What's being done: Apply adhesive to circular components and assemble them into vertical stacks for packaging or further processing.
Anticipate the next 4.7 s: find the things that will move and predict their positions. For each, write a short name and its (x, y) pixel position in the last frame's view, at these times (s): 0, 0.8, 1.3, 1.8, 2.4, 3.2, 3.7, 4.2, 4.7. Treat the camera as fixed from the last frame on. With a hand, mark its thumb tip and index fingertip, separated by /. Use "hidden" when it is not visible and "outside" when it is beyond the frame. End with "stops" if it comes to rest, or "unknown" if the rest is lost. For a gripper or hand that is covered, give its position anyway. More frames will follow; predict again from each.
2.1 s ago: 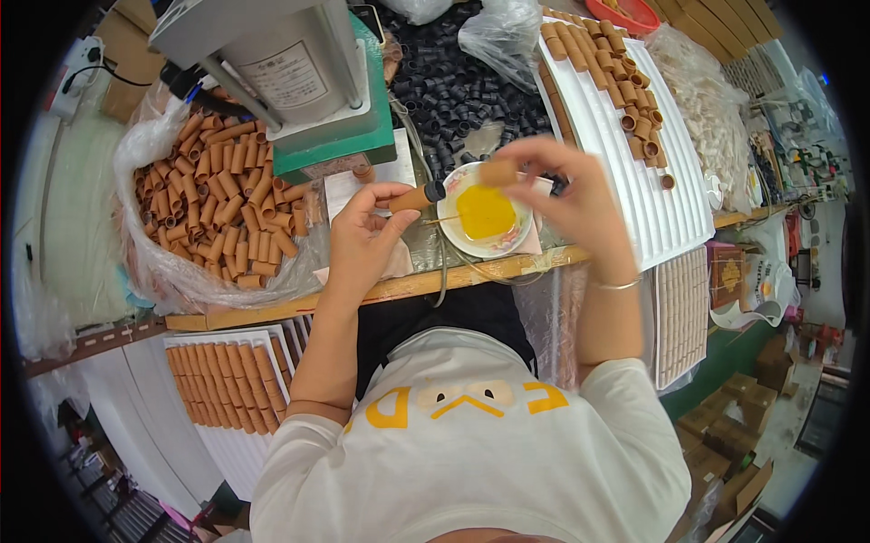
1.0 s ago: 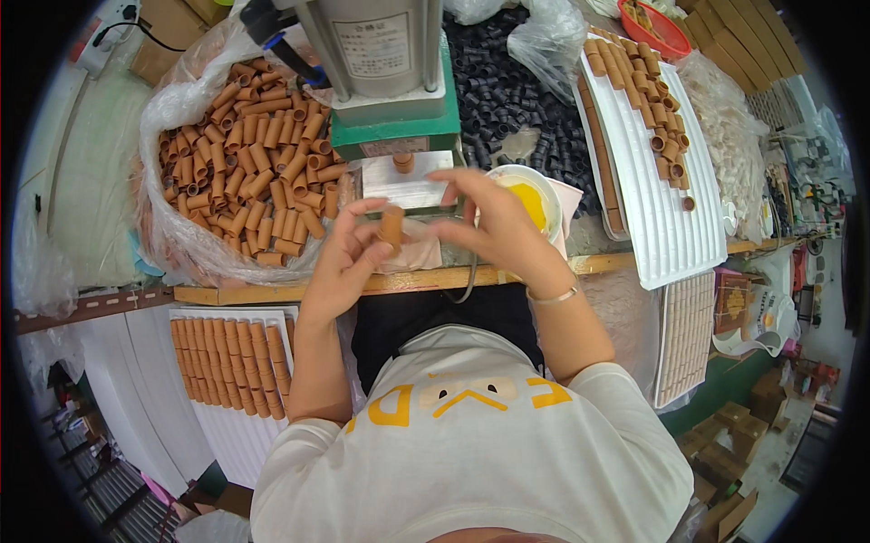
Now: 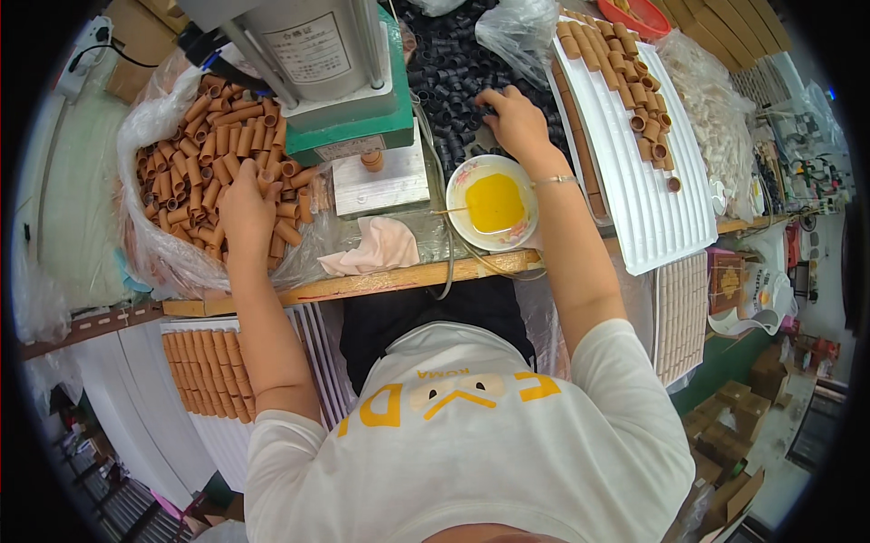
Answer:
brown tube assembly: (401, 231) (385, 226) (408, 224) (391, 216) (363, 223) (307, 207) (394, 249) (250, 251) (283, 263)
brown tube: (372, 160) (372, 160) (372, 160) (372, 160) (372, 160) (320, 176) (424, 239) (344, 242) (276, 246)
brown tube: hidden (425, 205) (437, 198) (416, 197) (397, 198) (374, 158) stops
black plastic connector: hidden (474, 191) (459, 200) (421, 199) (426, 200) hidden hidden hidden hidden
short brown tube cap: (673, 183) (673, 183) (673, 183) (673, 183) (448, 198) (376, 153) hidden hidden hidden
left hand: (274, 184)/(256, 180) (425, 220)/(422, 195) (421, 200)/(427, 187) (392, 200)/(412, 190) (407, 204)/(387, 179) (334, 184)/(322, 170) (435, 261)/(411, 235) (272, 233)/(251, 228) (308, 233)/(282, 230)
right hand: (490, 115)/(486, 104) (485, 202)/(492, 192) (472, 217)/(480, 208) (676, 194)/(685, 173) (443, 221)/(439, 181) (371, 176)/(377, 152) (431, 236)/(434, 218) (466, 108)/(497, 107) (522, 146)/(524, 141)

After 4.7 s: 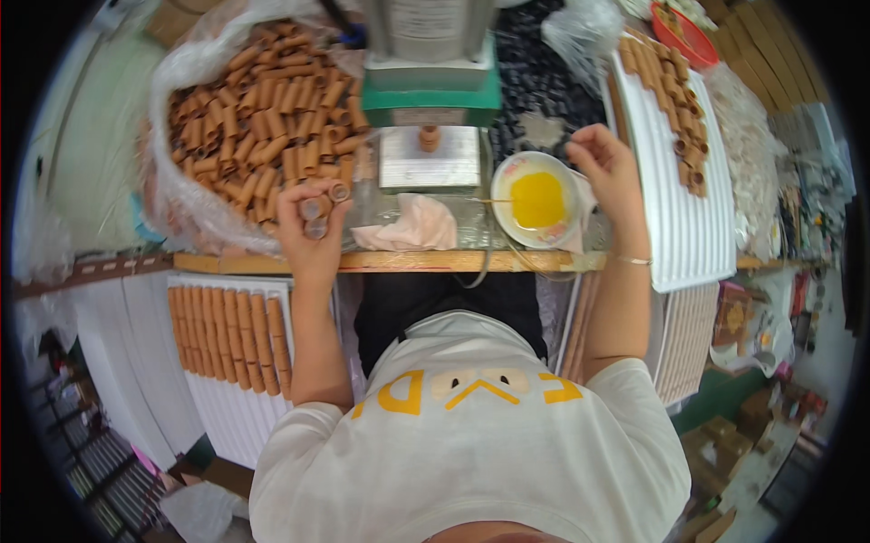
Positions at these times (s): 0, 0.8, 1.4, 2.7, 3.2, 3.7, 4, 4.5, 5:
brown tube assembly: (315, 228) (466, 227) (433, 207) (367, 209) (365, 268) (192, 393) hidden hidden hidden
brown tube: (311, 209) (482, 209) (457, 195) (390, 202) (378, 251) (188, 387) hidden hidden hidden
brown tube: (430, 138) (430, 138) (430, 138) (418, 193) (390, 229) hidden hidden hidden hidden
brown tube: (339, 193) (491, 197) (466, 182) (424, 136) stops
black plastic connector: hidden (501, 197) (479, 178) hidden hidden hidden hidden hidden hidden
left hand: (345, 201)/(318, 194) (494, 212)/(487, 191) (462, 200)/(451, 178) (415, 213)/(395, 189) (375, 251)/(365, 238) (194, 391)/(186, 389) (203, 384)/(189, 380) (172, 374)/(159, 377) (275, 220)/(262, 208)
right hand: (570, 148)/(572, 143) (517, 210)/(521, 199) (669, 182)/(682, 166) (445, 193)/(454, 152) (479, 198)/(481, 177) (584, 114)/(587, 104) (578, 108)/(586, 103) (593, 104)/(596, 93) (557, 175)/(561, 168)

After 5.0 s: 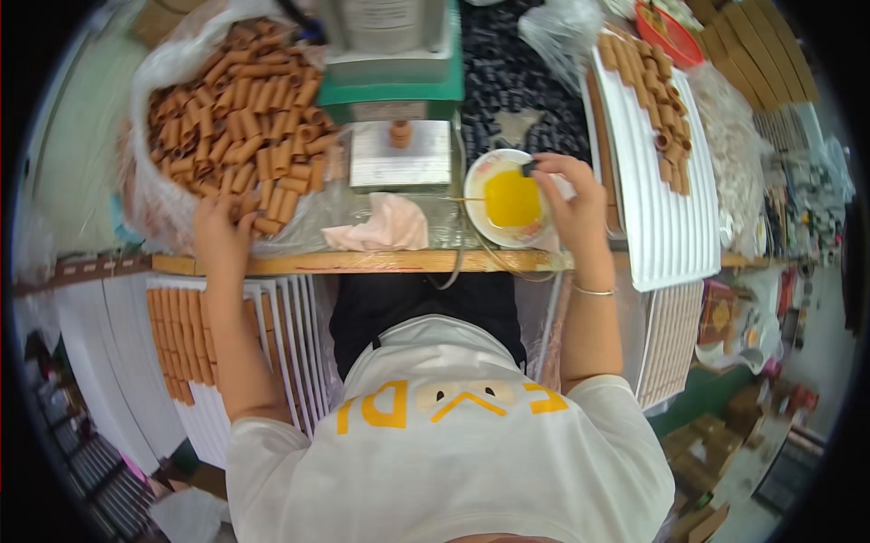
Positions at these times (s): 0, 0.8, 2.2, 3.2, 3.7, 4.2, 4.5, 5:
brown tube: (400, 133) (400, 133) (347, 138) hidden hidden (388, 204) (415, 202) (458, 235)
brown tube: hidden (480, 191) (409, 131) stops
black plastic connector: (529, 168) (488, 183) hidden hidden hidden hidden hidden hidden
brown tube: hidden hidden hidden hidden hidden (429, 191) (458, 194) (482, 188)
left hand: (255, 216)/(243, 203) (469, 207)/(472, 181) (356, 151)/(351, 122) (402, 209)/(391, 188) (249, 159)/(232, 157) (425, 212)/(425, 184) (448, 212)/(450, 184) (465, 181)/(470, 173)
right hand: (539, 176)/(543, 168) (590, 181)/(610, 171) (403, 154)/(413, 122) (440, 201)/(466, 204) (503, 137)/(493, 125) (517, 194)/(519, 186) (510, 203)/(518, 195) (507, 214)/(517, 208)

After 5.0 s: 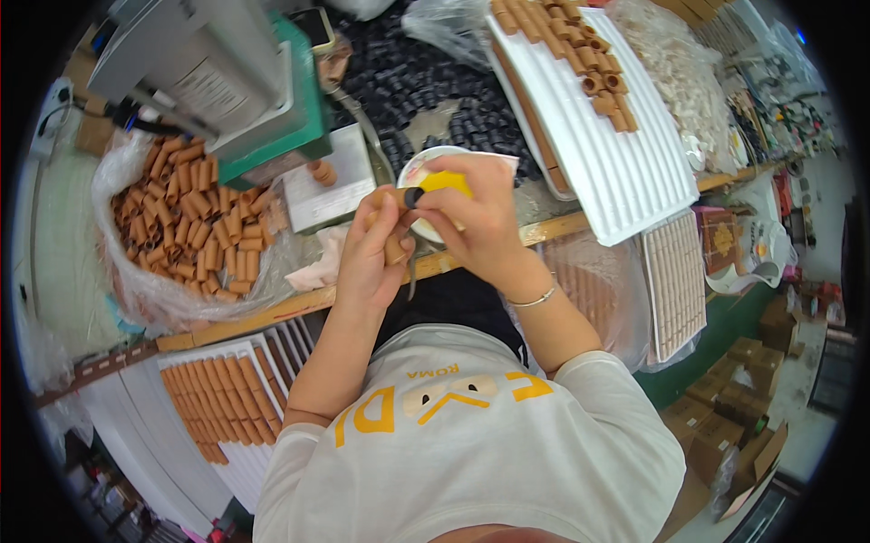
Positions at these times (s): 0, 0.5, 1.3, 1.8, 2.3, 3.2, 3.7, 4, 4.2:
brown tube: (394, 250) (369, 240) (350, 246) (322, 237) (263, 217) (304, 284) (290, 268) (282, 259) (277, 253)
brown tube: (322, 172) (322, 172) (322, 172) (322, 172) (284, 194) (307, 245) (295, 241) (288, 239) (284, 237)
brown tube: (397, 200) (370, 193) (353, 201) (351, 218) (327, 175) (316, 175) stops
black plastic connector: (413, 198) (396, 193) (381, 196) hidden hidden hidden hidden hidden hidden
short brown tube cap: hidden (597, 104) (568, 109) (384, 211) hidden hidden hidden hidden hidden
brown tube: hidden hidden hidden hidden hidden hidden hidden (228, 232) (302, 226)
black plastic connector: hidden hidden hidden hidden hidden hidden (448, 100) (438, 171) (429, 185)
left hand: (381, 199)/(388, 187) (358, 193)/(364, 187) (340, 202)/(344, 202) (366, 220)/(338, 211) (293, 199)/(277, 179) (311, 252)/(297, 212) (232, 226)/(205, 219) (238, 245)/(215, 236) (310, 240)/(284, 227)
right hand: (424, 216)/(429, 208) (592, 111)/(605, 99) (562, 108)/(570, 98) (384, 228)/(382, 202) (330, 186)/(329, 161) (409, 117)/(419, 99) (456, 110)/(459, 103) (451, 178)/(452, 169) (441, 192)/(440, 188)

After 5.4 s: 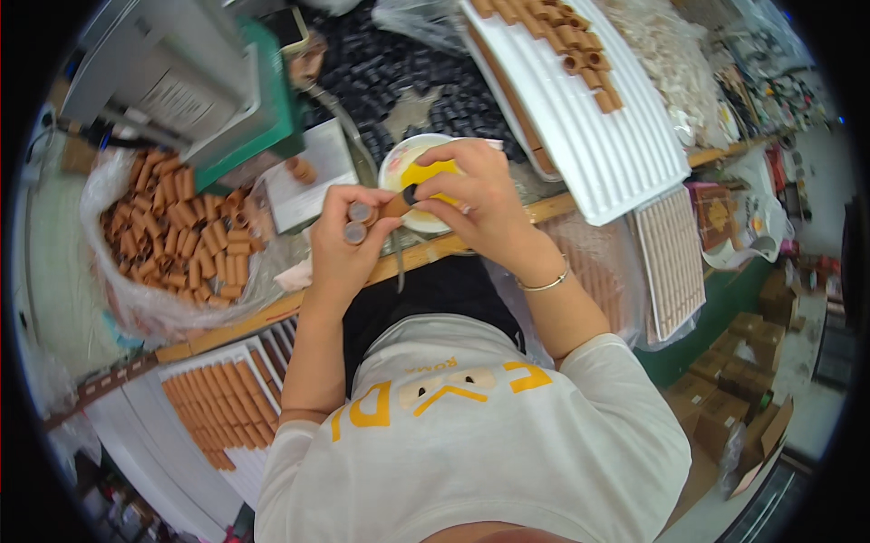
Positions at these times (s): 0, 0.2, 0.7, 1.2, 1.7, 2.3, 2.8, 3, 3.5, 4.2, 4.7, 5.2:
brown tube: (355, 233) (344, 234) (331, 233) (304, 201) (284, 177) (281, 262) hidden hidden hidden hidden hidden hidden
brown tube: (362, 213) (350, 215) (333, 212) hidden hidden (285, 241) hidden hidden hidden hidden hidden hidden
brown tube: (300, 170) (300, 170) (300, 170) (300, 170) (307, 165) (318, 238) hidden hidden hidden hidden hidden hidden
brown tube: (396, 205) (385, 205) (361, 201) (341, 222) (328, 157) (300, 168) stops
black plastic connector: (411, 194) (397, 190) (379, 186) (356, 217) hidden hidden hidden hidden hidden hidden hidden hidden
short brown tube cap: hidden hidden (527, 120) (376, 210) (330, 147) hidden hidden hidden hidden hidden hidden hidden
brown tube: hidden hidden hidden hidden hidden hidden hidden hidden hidden hidden (256, 243) (380, 204)
black plastic connector: hidden hidden hidden hidden hidden hidden hidden hidden hidden hidden (430, 168) (411, 183)
left hand: (397, 221)/(368, 202) (390, 221)/(362, 206) (365, 212)/(340, 200) (329, 233)/(325, 224) (311, 181)/(280, 163) (319, 252)/(289, 229) (274, 348)/(245, 337) (250, 458)/(230, 452) (238, 476)/(226, 473) (203, 294)/(189, 289) (268, 258)/(255, 236) (378, 222)/(373, 198)
right hand: (426, 210)/(427, 197) (531, 119)/(548, 108) (517, 128)/(528, 109) (386, 226)/(360, 194) (329, 177)/(337, 151) (330, 238)/(324, 202) (386, 221)/(371, 188) (448, 102)/(449, 99) (458, 93)/(459, 84) (458, 83)/(456, 74) (443, 168)/(438, 158) (425, 193)/(432, 180)

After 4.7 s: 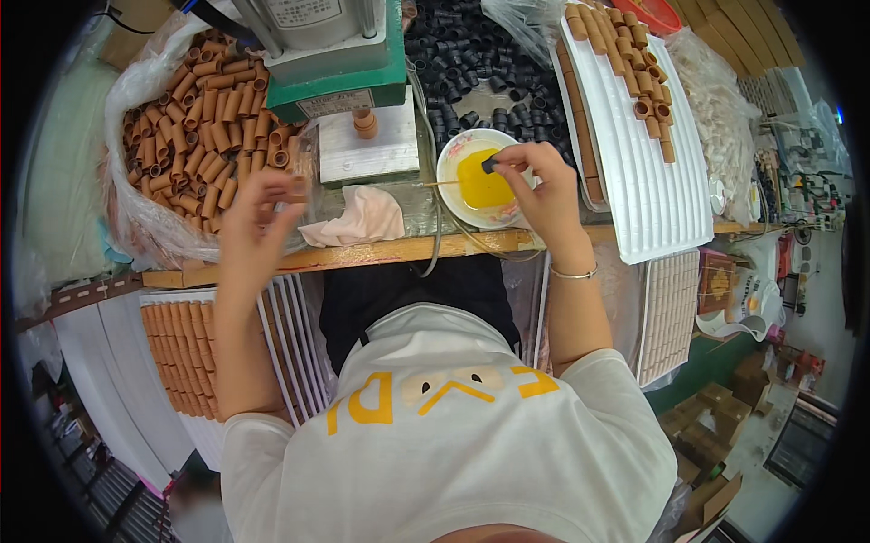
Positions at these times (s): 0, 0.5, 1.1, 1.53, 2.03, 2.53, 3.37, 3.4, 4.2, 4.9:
brown tube: (364, 122) (364, 122) (364, 122) (364, 122) (364, 122) (293, 155) (375, 184) (365, 182) (288, 201) (435, 202)
brown tube: (291, 189) (438, 185) (452, 179) (415, 158) (397, 173) (370, 121) stops
black plastic connector: (491, 164) (480, 175) (466, 172) (441, 152) hidden hidden hidden hidden hidden hidden
short brown tube cap: hidden hidden (642, 108) (521, 142) (423, 166) hidden hidden hidden hidden hidden
brown tube: hidden hidden hidden hidden hidden hidden hidden hidden (323, 176) (459, 190)
black plastic connector: hidden hidden hidden hidden hidden hidden hidden hidden (517, 125) (485, 182)
left hand: (299, 208)/(292, 181) (427, 202)/(428, 177) (443, 196)/(446, 168) (406, 174)/(409, 148) (399, 183)/(382, 154) (313, 165)/(301, 134) (376, 195)/(357, 162) (372, 193)/(353, 161) (325, 192)/(314, 168) (460, 207)/(463, 178)
right hand: (503, 168)/(502, 158) (490, 188)/(502, 178) (636, 123)/(647, 102) (523, 154)/(531, 135) (428, 186)/(420, 157) (367, 149)/(376, 116) (392, 188)/(414, 177) (395, 189)/(417, 175) (519, 127)/(525, 122) (493, 200)/(501, 189)

